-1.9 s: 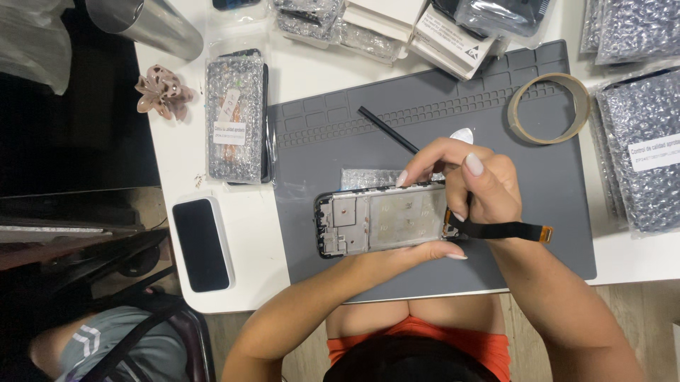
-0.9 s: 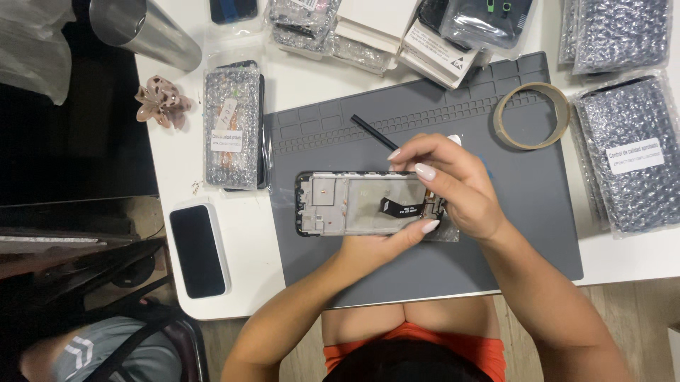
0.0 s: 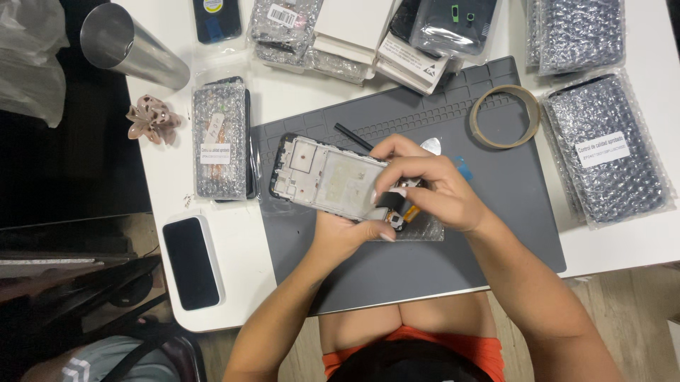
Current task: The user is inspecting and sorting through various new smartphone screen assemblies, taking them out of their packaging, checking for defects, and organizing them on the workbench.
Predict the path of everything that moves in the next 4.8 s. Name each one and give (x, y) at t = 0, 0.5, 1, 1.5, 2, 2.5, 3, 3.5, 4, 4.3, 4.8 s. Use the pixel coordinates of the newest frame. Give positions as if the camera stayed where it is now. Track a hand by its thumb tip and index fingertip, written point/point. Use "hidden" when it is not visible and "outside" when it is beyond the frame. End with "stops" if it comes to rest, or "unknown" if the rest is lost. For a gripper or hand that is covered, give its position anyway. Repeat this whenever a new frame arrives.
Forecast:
smartphone screen assembly with flex cable: (344, 185) (325, 160) (337, 180) (355, 191) (361, 197) (353, 199) (358, 199) (358, 202) (349, 207) (356, 207) (362, 208)
left hand: (398, 226)/(379, 179) (301, 179)/(344, 153) (290, 154)/(345, 152) (306, 174)/(359, 164) (316, 170)/(382, 169) (310, 174)/(377, 171) (312, 175)/(375, 170) (321, 183)/(381, 174) (320, 187)/(381, 178) (320, 188)/(380, 177) (332, 186)/(393, 184)
right hand: (399, 195)/(379, 198) (363, 211)/(361, 210) (336, 219)/(338, 211) (383, 160)/(368, 161) (379, 161)/(365, 158) (376, 172)/(366, 162) (374, 176)/(371, 159) (368, 178)/(364, 178) (353, 196)/(379, 154) (355, 197)/(386, 128) (386, 175)/(395, 132)

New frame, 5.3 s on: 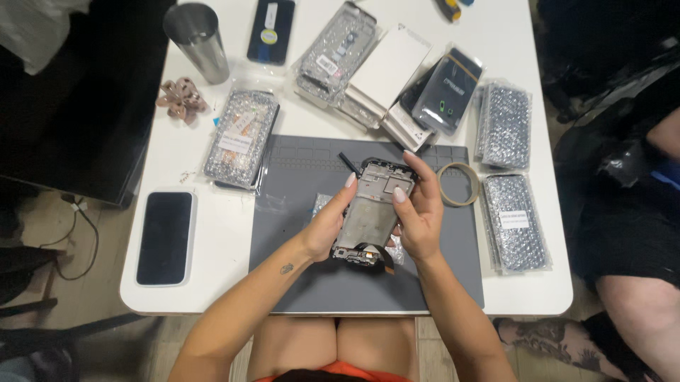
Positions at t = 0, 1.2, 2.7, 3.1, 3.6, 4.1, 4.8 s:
smartphone screen assembly with flex cable: (373, 211) (418, 168) (428, 187) (429, 186) (429, 184) (429, 182) (424, 177)
left hand: (360, 180)/(403, 202) (399, 106)/(466, 122) (387, 128)/(463, 127) (388, 129)/(461, 122) (390, 131)/(458, 120) (392, 131)/(463, 122) (378, 131)/(463, 141)
right hand: (401, 191)/(411, 155) (447, 157)/(458, 122) (469, 173)/(492, 86) (466, 173)/(488, 85) (466, 169)/(480, 91) (463, 168)/(470, 105) (527, 203)/(504, 160)

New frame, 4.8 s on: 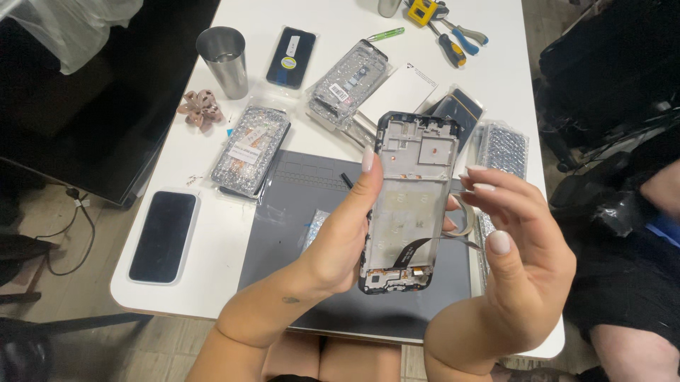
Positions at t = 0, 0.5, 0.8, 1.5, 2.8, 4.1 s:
smartphone screen assembly with flex cable: (408, 203) (406, 200) (407, 200) (410, 198) (403, 192) (442, 225)
left hand: (369, 157)/(447, 174) (367, 153)/(445, 173) (367, 153)/(447, 176) (371, 151)/(452, 191) (365, 147)/(444, 178) (437, 198)/(459, 236)
right hand: (498, 234)/(482, 194) (460, 308)/(467, 304) (430, 301)/(436, 281) (423, 268)/(427, 267) (418, 252)/(425, 260) (465, 213)/(517, 163)

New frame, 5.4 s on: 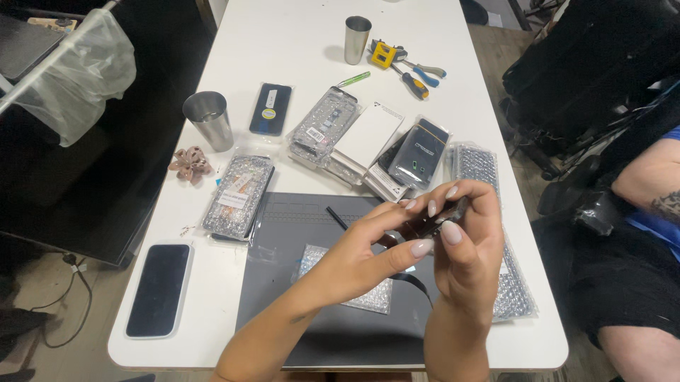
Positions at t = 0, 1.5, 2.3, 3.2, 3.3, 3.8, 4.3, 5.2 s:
smartphone screen assembly with flex cable: (425, 225) (440, 217) (408, 230) (382, 266) (375, 284) (348, 354) (361, 371) outside
left hand: (420, 245)/(432, 211) (418, 239)/(439, 202) (387, 211)/(428, 232) (366, 232)/(412, 253) (357, 257)/(401, 269) (330, 350)/(350, 330) outside/(343, 340) outside/(351, 358)
right hand: (447, 226)/(452, 200) (434, 229)/(448, 169) (426, 207)/(451, 179) (398, 245)/(418, 206) (389, 261)/(408, 220) (404, 364)/(386, 338) outside/(388, 375) outside

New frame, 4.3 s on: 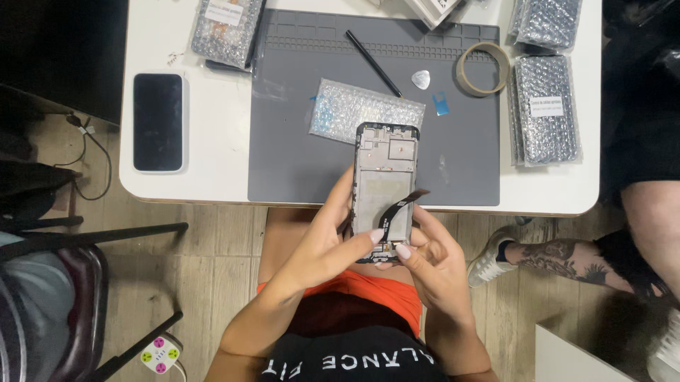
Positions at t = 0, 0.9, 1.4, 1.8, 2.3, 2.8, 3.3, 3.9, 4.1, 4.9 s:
smartphone screen assembly with flex cable: (385, 193) (393, 203) (389, 219) (395, 211) (407, 209) (389, 206) (389, 95) (367, 57) (366, 56) (382, 39)
left hand: (380, 230)/(367, 159) (378, 248)/(375, 178) (376, 216)/(368, 163) (405, 270)/(401, 185) (389, 257)/(394, 258) (394, 221)/(390, 169) (412, 98)/(400, 52) (382, 45)/(372, 26) (384, 46)/(371, 20) (381, 28)/outside
right hand: (401, 251)/(410, 203) (424, 239)/(398, 211) (400, 251)/(379, 224) (406, 250)/(387, 225) (421, 243)/(394, 209) (393, 254)/(384, 220) (383, 133)/(382, 105) (368, 71)/(360, 74) (365, 75)/(354, 82) (388, 65)/(381, 64)

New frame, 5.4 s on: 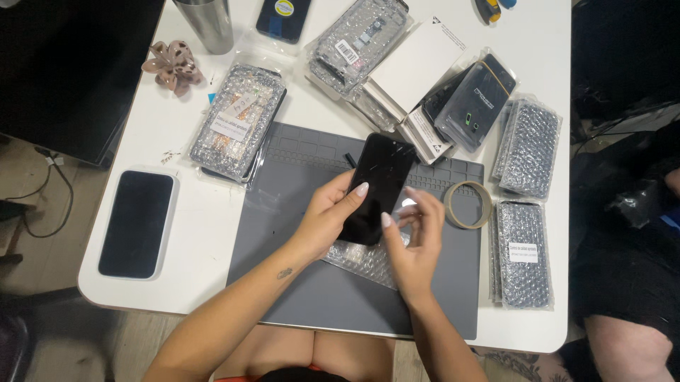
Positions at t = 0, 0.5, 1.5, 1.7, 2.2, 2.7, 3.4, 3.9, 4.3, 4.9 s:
smartphone screen assembly with flex cable: (377, 189) (380, 214) (443, 221) (417, 246) (395, 277) (396, 276) (414, 249) (492, 220) (483, 213) (457, 213)
empty bubble wrap sleeve: (363, 256) (363, 256) (363, 256) (363, 256) (363, 256) (363, 256) (363, 256) (354, 249) (358, 240) (358, 234)
left hand: (366, 184)/(376, 167) (382, 212)/(383, 189) (402, 253)/(393, 208) (404, 261)/(397, 198) (397, 271)/(400, 245) (397, 269)/(400, 246) (397, 248)/(390, 200) (373, 290)/(400, 239) (383, 275)/(404, 210) (394, 260)/(401, 202)
right hand: (385, 216)/(409, 192) (391, 215)/(394, 201) (456, 223)/(481, 209) (408, 244)/(415, 246) (385, 279)/(388, 276) (385, 277)/(389, 271) (438, 236)/(468, 219) (517, 208)/(530, 199) (506, 208)/(548, 199) (482, 213)/(522, 220)

